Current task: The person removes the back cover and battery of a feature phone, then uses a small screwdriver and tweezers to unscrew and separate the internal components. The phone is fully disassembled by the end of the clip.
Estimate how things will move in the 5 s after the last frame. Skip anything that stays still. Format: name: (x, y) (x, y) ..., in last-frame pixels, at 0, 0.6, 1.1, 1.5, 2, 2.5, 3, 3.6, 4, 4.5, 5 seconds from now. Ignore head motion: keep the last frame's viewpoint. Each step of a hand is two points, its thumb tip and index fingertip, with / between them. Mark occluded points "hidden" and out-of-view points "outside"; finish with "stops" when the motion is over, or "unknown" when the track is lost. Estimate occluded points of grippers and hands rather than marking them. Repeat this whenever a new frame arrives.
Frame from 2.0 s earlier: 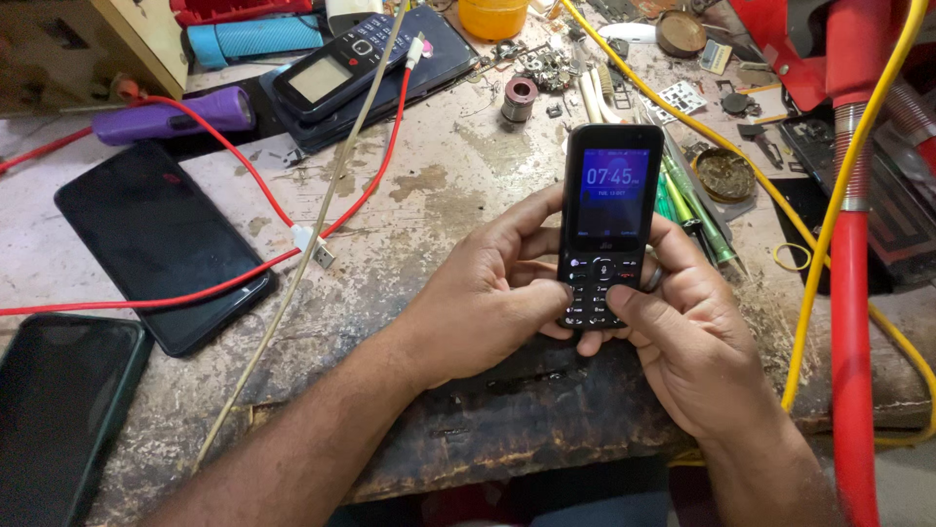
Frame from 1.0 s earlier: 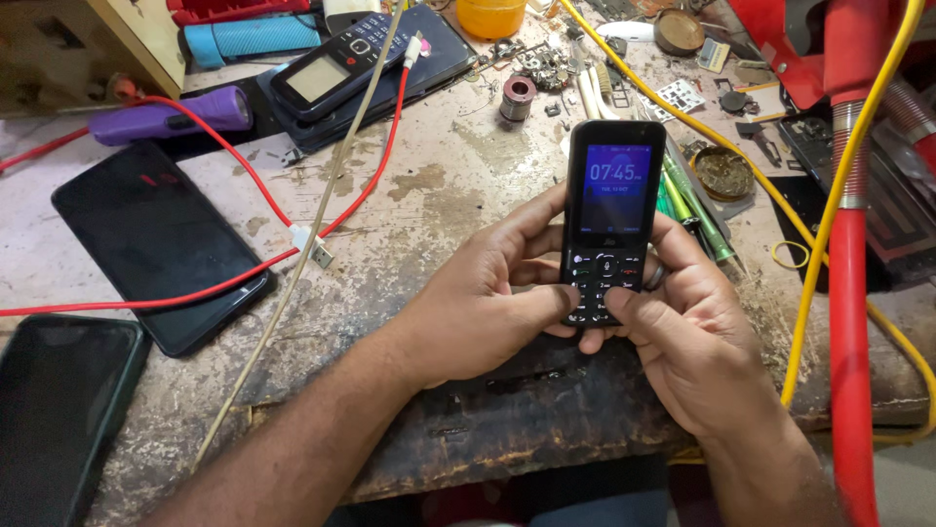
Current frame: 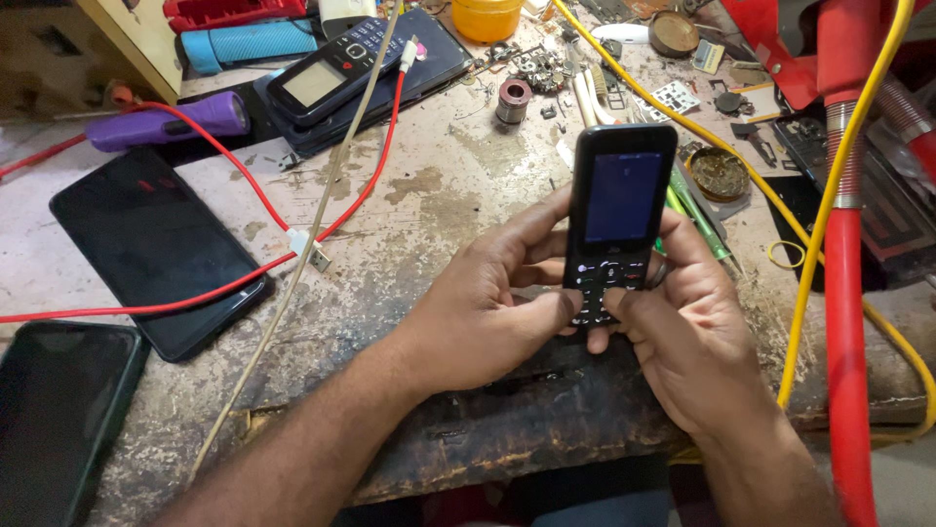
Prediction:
left hand: (578, 298)/(592, 172) (581, 310)/(581, 166) (575, 305)/(580, 172) (578, 308)/(587, 171) (575, 308)/(582, 162) (583, 310)/(580, 168) (581, 324)/(592, 164) (572, 321)/(580, 175) (575, 327)/(584, 177) (579, 316)/(592, 176) (585, 322)/(590, 175)
right hand: (608, 285)/(614, 216) (634, 280)/(610, 208) (600, 302)/(603, 212) (604, 296)/(610, 212) (626, 296)/(608, 212) (602, 312)/(605, 212) (604, 306)/(614, 212) (625, 305)/(618, 207) (598, 327)/(608, 215) (589, 317)/(605, 211) (598, 318)/(605, 211)

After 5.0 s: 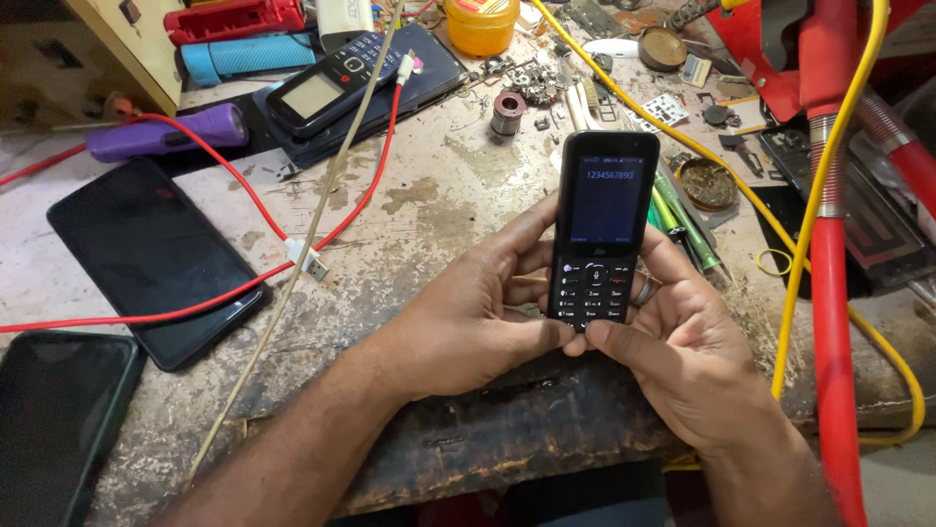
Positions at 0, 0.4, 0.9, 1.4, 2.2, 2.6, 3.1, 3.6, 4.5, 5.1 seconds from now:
left hand: (578, 332)/(582, 189) (560, 325)/(575, 189) (564, 276)/(583, 202) (570, 287)/(591, 211) (568, 282)/(589, 211) (568, 285)/(586, 214) (569, 285)/(588, 212) (568, 286)/(587, 213) (569, 282)/(585, 210) (569, 290)/(586, 210)
right hand: (591, 328)/(597, 224) (607, 320)/(596, 220) (626, 299)/(599, 229) (621, 298)/(608, 232) (630, 288)/(601, 231) stops

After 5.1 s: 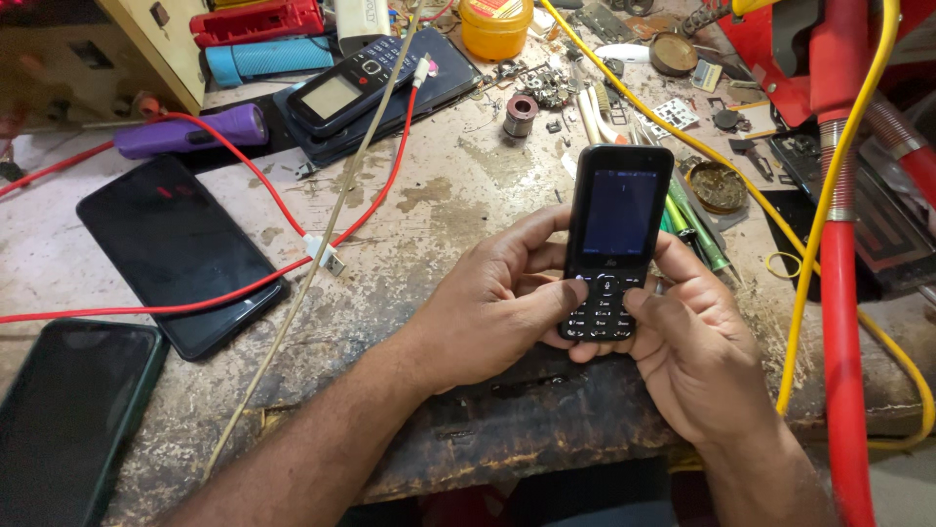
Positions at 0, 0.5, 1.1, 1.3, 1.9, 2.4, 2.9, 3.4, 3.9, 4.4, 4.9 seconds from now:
black Jio feature phone: (614, 246) (612, 245) (564, 234) (559, 235) (559, 231) (563, 235) (576, 238) (582, 239) (580, 236) (503, 207) (564, 205)
black phone back cover: hidden hidden (577, 232) (571, 234) (572, 230) (576, 229) (593, 232) (601, 233) (608, 228) (582, 234) (563, 303)
white and yellow phone battery: hidden hidden hidden hidden hidden hidden hidden hidden hidden (504, 229) (536, 230)
left hand: (581, 289)/(598, 211) (590, 285)/(600, 207) (571, 275)/(570, 198) (567, 265)/(567, 199) (570, 306)/(555, 180) (573, 317)/(551, 179) (582, 329)/(547, 180) (587, 330)/(545, 186) (589, 320)/(536, 177) (493, 190)/(533, 208) (571, 220)/(576, 156)
right hand: (638, 283)/(607, 232) (635, 281)/(607, 231) (583, 346)/(595, 237) (602, 327)/(597, 252) (586, 331)/(611, 201) (595, 275)/(596, 179) (607, 276)/(602, 144) (612, 261)/(608, 141) (624, 253)/(616, 132) (620, 237)/(600, 185) (591, 211)/(585, 159)

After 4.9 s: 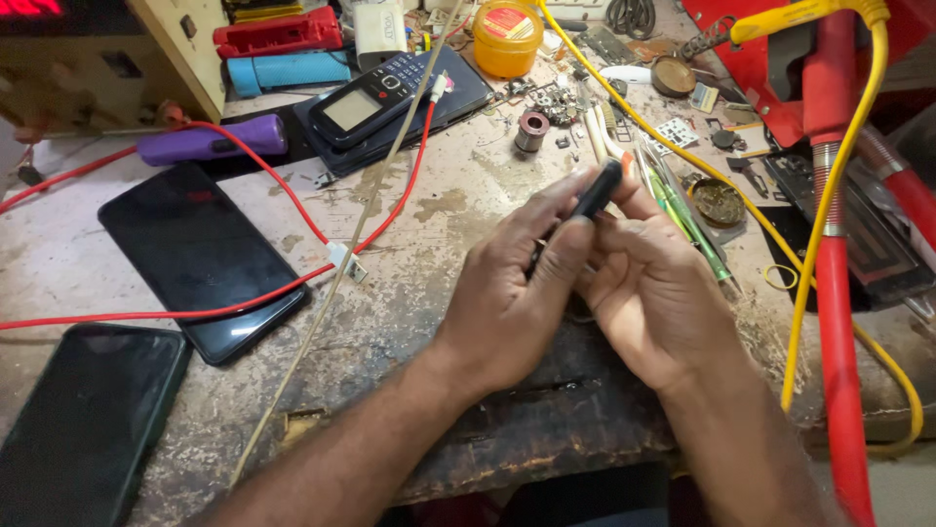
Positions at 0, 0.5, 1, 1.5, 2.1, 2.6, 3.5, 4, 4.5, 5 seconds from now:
black Jio feature phone: (579, 214) (594, 243) (502, 181) (489, 187) (539, 230) (539, 272) (539, 299) (565, 315) (558, 302) (561, 298)
black phone back cover: (579, 305) (579, 305) (579, 305) (561, 248) (574, 196) stops
white and yellow phone battery: (554, 235) (583, 236) (612, 237) (563, 253) (587, 205) stops
small lime-green screwdriver: (673, 214) (673, 214) (673, 214) (673, 214) (673, 214) (673, 214) (691, 239) (845, 268) (809, 278) (877, 270)
left hand: (590, 227)/(592, 168) (613, 266)/(593, 188) (545, 188)/(485, 147) (497, 169)/(511, 171) (500, 177)/(586, 201) (534, 222)/(520, 189) (532, 254)/(476, 236) (587, 376)/(573, 238) (577, 361)/(558, 250) (577, 351)/(552, 255)
right hand: (603, 220)/(597, 171) (630, 252)/(609, 208) (634, 259)/(638, 214) (547, 310)/(575, 252) (550, 333)/(598, 260) (571, 344)/(604, 282) (701, 262)/(714, 246) (870, 269)/(896, 250) (715, 286)/(792, 232) (733, 288)/(822, 236)

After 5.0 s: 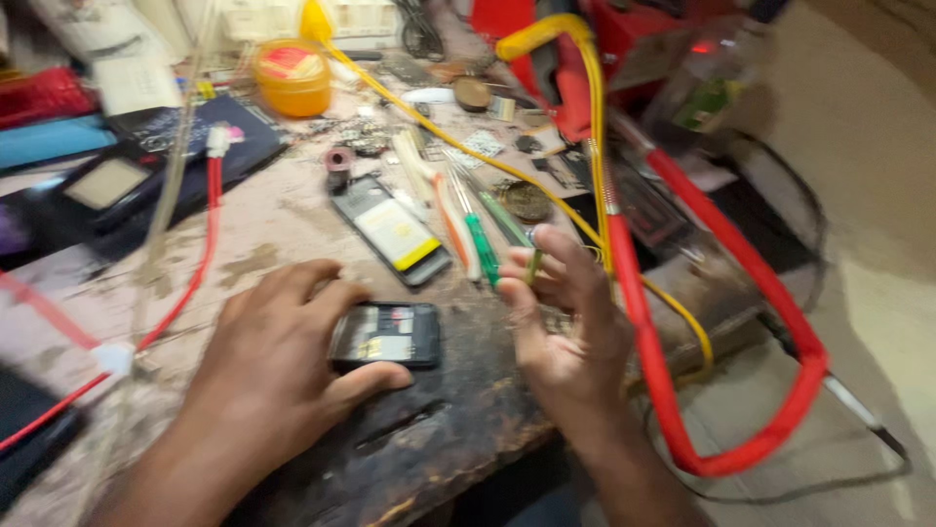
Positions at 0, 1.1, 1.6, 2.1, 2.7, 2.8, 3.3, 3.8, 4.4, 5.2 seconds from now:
black Jio feature phone: (377, 334) (440, 328) (444, 329) (439, 326) (440, 333) (441, 331) (453, 336) stops
small lime-green screwdriver: (534, 263) (544, 277) (526, 269) (558, 268) (533, 294) (530, 293) (513, 304) (507, 285) (516, 286) (500, 287)
left hand: (402, 379)/(361, 294) (451, 385)/(449, 295) (457, 380)/(447, 297) (462, 376)/(446, 289) (458, 387)/(454, 291) (459, 385)/(456, 291) (482, 382)/(485, 307) (472, 378)/(470, 304) (470, 371)/(467, 303) (477, 371)/(468, 309)
right hand: (508, 286)/(547, 232) (522, 290)/(596, 228) (513, 290)/(580, 224) (517, 283)/(583, 217) (499, 324)/(556, 255) (496, 326)/(551, 256) (483, 334)/(540, 262) (499, 326)/(541, 258) (516, 321)/(557, 264) (507, 326)/(529, 270)

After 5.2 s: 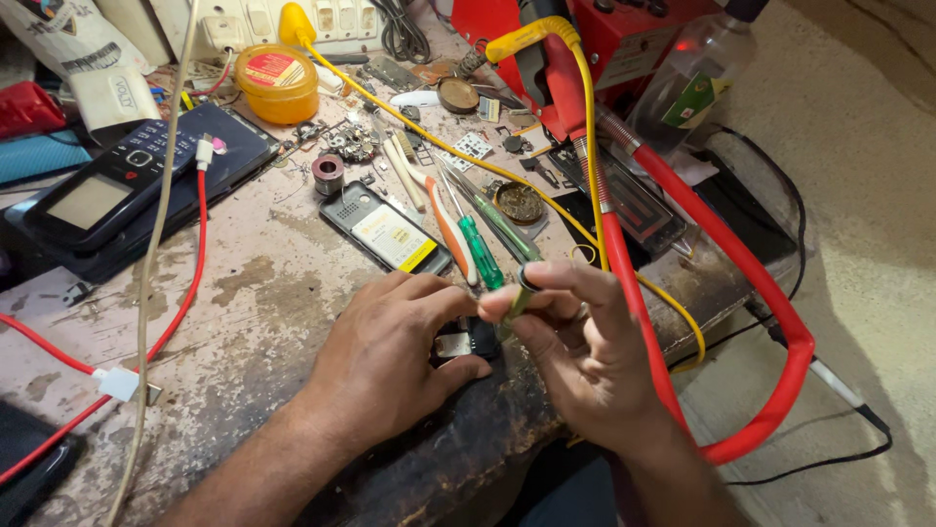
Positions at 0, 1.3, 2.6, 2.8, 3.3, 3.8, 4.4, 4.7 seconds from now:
black Jio feature phone: (458, 338) (453, 338) (454, 324) (454, 323) (458, 319) (455, 319) (455, 325) (453, 327)
small lime-green screwdriver: (518, 300) (523, 299) (536, 240) (534, 232) (537, 214) (537, 221) (525, 232) (521, 235)
left hand: (483, 375)/(471, 313) (479, 373)/(481, 316) (481, 369)/(451, 279) (482, 366)/(455, 271) (481, 359)/(442, 224) (481, 361)/(445, 229) (479, 369)/(465, 303) (478, 372)/(465, 304)
right hand: (512, 330)/(534, 274) (496, 344)/(553, 263) (518, 268)/(579, 197) (515, 258)/(575, 185) (519, 231)/(570, 169) (517, 243)/(576, 178) (508, 258)/(567, 184) (497, 259)/(555, 189)

